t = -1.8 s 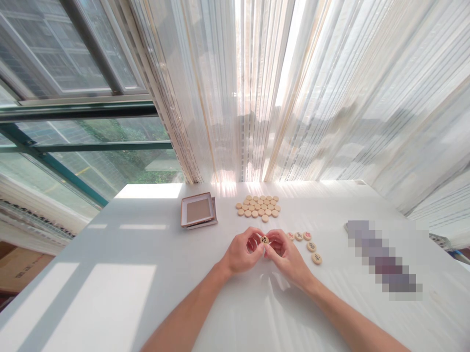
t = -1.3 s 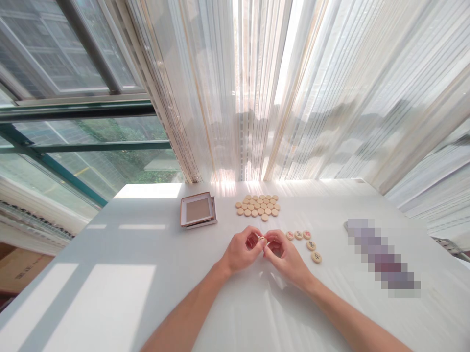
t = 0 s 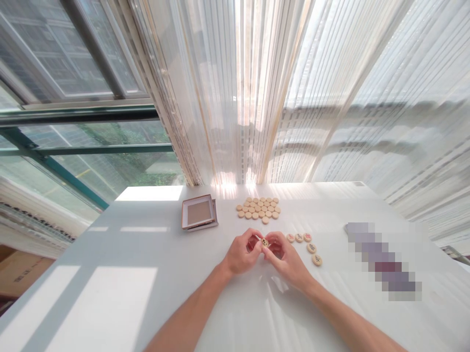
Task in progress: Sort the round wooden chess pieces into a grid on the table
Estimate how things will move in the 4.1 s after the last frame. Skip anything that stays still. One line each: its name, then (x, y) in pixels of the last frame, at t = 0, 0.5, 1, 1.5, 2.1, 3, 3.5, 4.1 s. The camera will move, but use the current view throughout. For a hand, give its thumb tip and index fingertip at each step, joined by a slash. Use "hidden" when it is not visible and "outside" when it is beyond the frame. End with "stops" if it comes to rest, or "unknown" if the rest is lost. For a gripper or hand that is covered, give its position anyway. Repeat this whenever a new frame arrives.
round wooden chess piece with black character: (264, 242) (264, 241) (275, 247) (328, 275) stops
right hand: (264, 246)/(265, 242) (266, 243)/(266, 243) (278, 248)/(276, 244) (330, 273)/(328, 271) (324, 269)/(327, 270) (289, 205)/(278, 199) (284, 204)/(274, 198) (285, 203)/(281, 201)

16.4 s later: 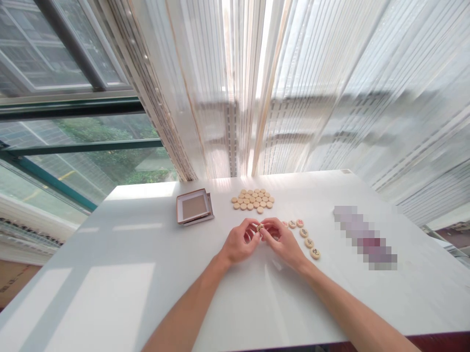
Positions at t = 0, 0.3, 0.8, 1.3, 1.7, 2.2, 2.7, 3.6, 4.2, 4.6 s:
round wooden chess piece with black character: (261, 228) (273, 231) (324, 266) stops
round wooden chess piece with dark character: (271, 199) (271, 199) (271, 199) (271, 199) (271, 199) (271, 199) (271, 199) (271, 199) (279, 201) (273, 212)
left hand: (260, 235)/(261, 226) (256, 229)/(258, 225) stops
right hand: (262, 229)/(261, 226) (277, 233)/(274, 228) (328, 265)/(328, 265) (324, 265)/(325, 266) (329, 264)/(328, 263) (324, 271)/(325, 264) (324, 271)/(325, 263) (281, 206)/(272, 198) (281, 202)/(276, 202) (277, 216)/(272, 211)

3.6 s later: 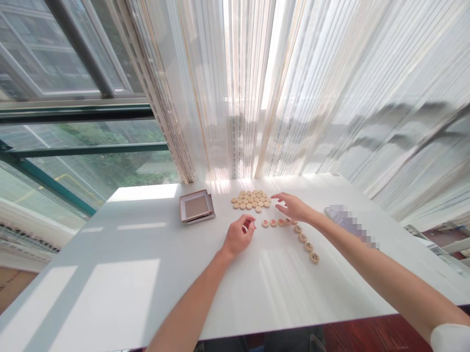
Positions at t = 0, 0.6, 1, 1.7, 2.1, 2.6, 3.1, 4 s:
round wooden chess piece with dark character: (268, 199) (276, 201) (271, 209) (242, 214) (243, 215) (244, 218) (246, 220) (248, 221)
left hand: (253, 224)/(256, 222) (253, 224)/(255, 222) (255, 223)/(257, 222) (244, 213)/(245, 213) (244, 218)/(242, 215) (244, 219)/(242, 220) (245, 224)/(244, 221) (246, 226)/(248, 222)
right hand: (278, 205)/(270, 198) (278, 202)/(274, 202) (274, 212)/(270, 208) (246, 218)/(242, 210) (247, 222)/(241, 211) (249, 224)/(242, 215) (250, 221)/(245, 217) (249, 221)/(246, 218)

